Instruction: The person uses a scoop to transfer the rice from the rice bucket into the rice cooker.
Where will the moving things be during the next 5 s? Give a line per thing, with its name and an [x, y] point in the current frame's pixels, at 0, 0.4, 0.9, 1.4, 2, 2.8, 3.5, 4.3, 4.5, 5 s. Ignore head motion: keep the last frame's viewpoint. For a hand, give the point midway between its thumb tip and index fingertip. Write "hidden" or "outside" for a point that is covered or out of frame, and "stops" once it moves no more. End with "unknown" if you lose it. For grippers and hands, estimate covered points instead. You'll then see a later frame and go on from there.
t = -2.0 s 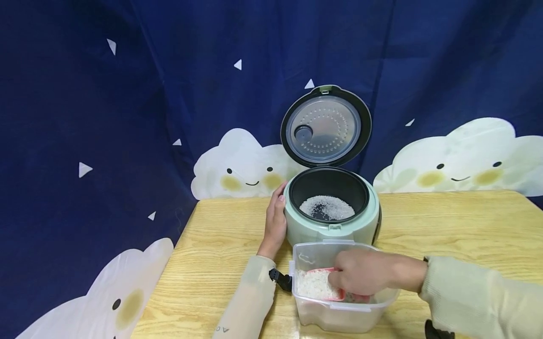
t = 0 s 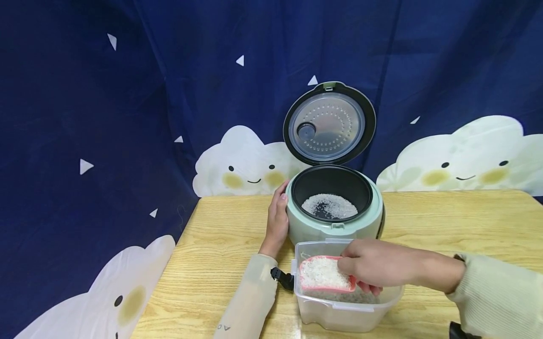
pink plastic rice scoop: [327, 274] [327, 268] [327, 253] [335, 236] [345, 195] [344, 179] [344, 172] [346, 181] [343, 183] [334, 202]
right hand: [351, 277] [352, 272] [355, 258] [362, 243] [365, 204] [360, 189] [363, 181] [370, 188] [368, 191] [363, 212]

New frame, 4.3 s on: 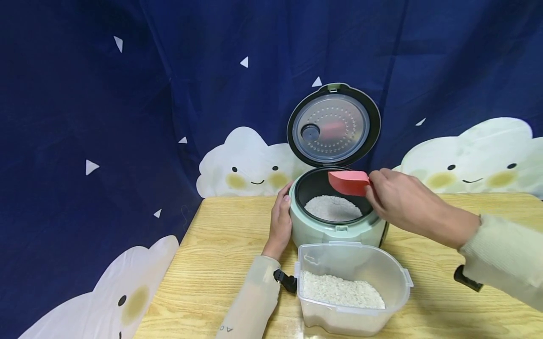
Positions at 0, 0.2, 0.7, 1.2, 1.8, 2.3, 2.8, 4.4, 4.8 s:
pink plastic rice scoop: [350, 183] [347, 185] [338, 204] [342, 229] [350, 254] [358, 273] [357, 277] hidden hidden
right hand: [374, 190] [372, 194] [367, 214] [373, 236] [380, 257] [384, 272] [379, 278] unknown

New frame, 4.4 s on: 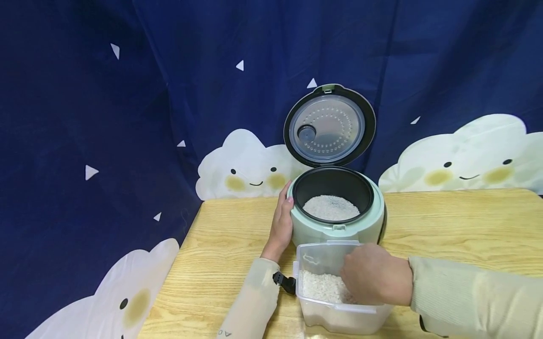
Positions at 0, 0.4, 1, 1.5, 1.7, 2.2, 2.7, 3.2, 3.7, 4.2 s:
pink plastic rice scoop: hidden hidden hidden [345, 293] [343, 292] [339, 290] [339, 289] [338, 285] [335, 286] [333, 281]

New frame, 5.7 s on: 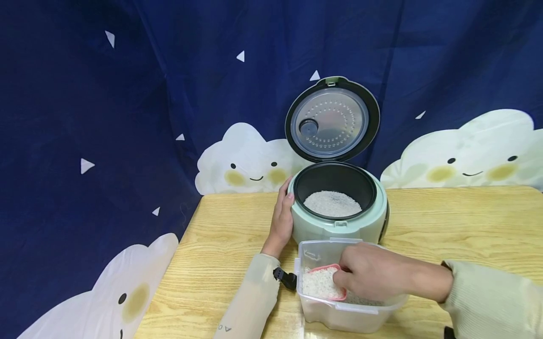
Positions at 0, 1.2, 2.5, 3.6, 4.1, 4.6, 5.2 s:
pink plastic rice scoop: [327, 282] [326, 276] [342, 258] [361, 193] [364, 178] [361, 175] [359, 172]
right hand: [346, 287] [348, 279] [373, 261] [384, 200] [386, 190] [381, 185] [380, 183]

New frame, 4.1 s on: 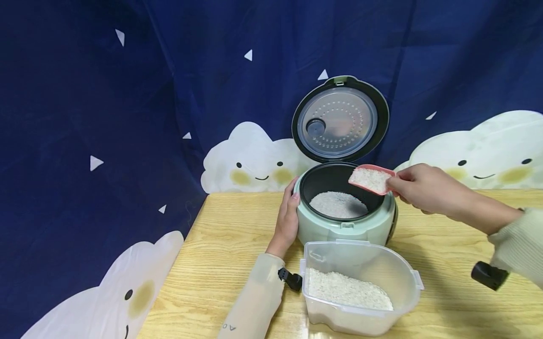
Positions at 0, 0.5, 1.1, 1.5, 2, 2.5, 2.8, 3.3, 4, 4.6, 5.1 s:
pink plastic rice scoop: [372, 179] [369, 176] [366, 173] [364, 174] [364, 173] [362, 179] [356, 204] [352, 242] [360, 268] hidden hidden
right hand: [394, 191] [389, 187] [388, 184] [388, 185] [389, 187] [389, 194] [383, 216] [387, 248] [388, 270] [369, 278] [364, 291]

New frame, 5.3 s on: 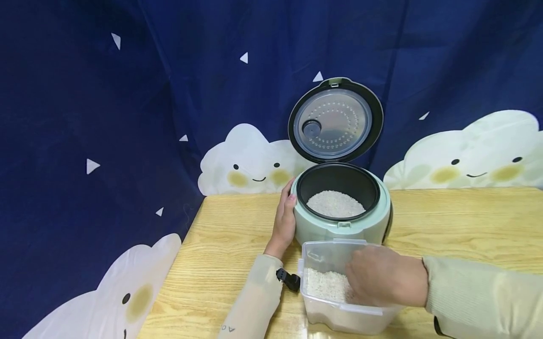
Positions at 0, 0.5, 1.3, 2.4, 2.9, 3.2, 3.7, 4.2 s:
pink plastic rice scoop: hidden hidden [342, 277] [336, 282] [332, 285] [330, 285] [329, 288] [328, 289]
right hand: [361, 290] [358, 289] [356, 290] [345, 287] [345, 290] stops

